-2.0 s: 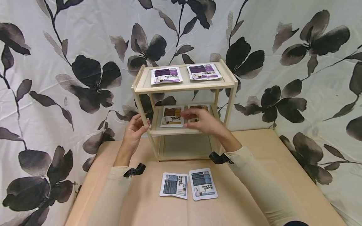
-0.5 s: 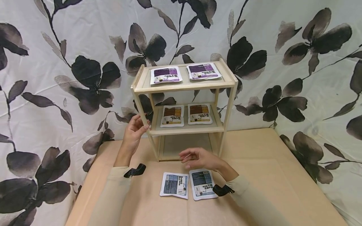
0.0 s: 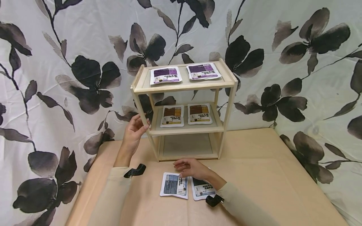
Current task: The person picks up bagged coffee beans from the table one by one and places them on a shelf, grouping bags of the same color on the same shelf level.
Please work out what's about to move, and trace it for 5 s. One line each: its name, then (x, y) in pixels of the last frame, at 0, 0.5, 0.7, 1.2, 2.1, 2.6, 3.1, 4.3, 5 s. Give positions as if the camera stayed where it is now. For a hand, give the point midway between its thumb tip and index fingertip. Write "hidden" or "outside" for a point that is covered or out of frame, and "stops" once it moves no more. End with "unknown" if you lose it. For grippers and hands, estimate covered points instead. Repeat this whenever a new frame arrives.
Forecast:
blue-gray and white coffee bag: (174, 186) (174, 188) (173, 189) (172, 193) (173, 193) (175, 186) (181, 173) (192, 150) (194, 145)
right hand: (181, 171) (181, 177) (180, 179) (179, 180) (177, 191) (180, 184) (186, 171) (200, 150) (202, 144)

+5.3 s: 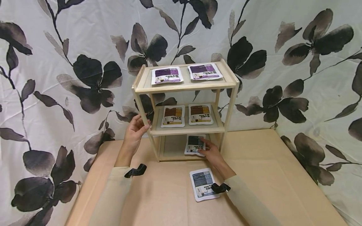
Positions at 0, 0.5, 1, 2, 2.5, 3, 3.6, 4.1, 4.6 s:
right hand: (204, 145) (207, 143) (206, 145) (205, 146) (204, 156) (206, 165) (211, 168) (213, 173) (211, 175)

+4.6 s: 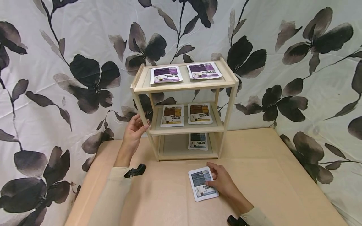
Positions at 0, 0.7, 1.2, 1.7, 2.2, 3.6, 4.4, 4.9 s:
blue-gray and white coffee bag: (204, 184) (202, 184) (198, 181) (195, 173) (192, 166) (182, 150) (179, 147) (177, 145)
right hand: (210, 174) (207, 178) (204, 175) (202, 167) (201, 162) (193, 147) (189, 142) (187, 141)

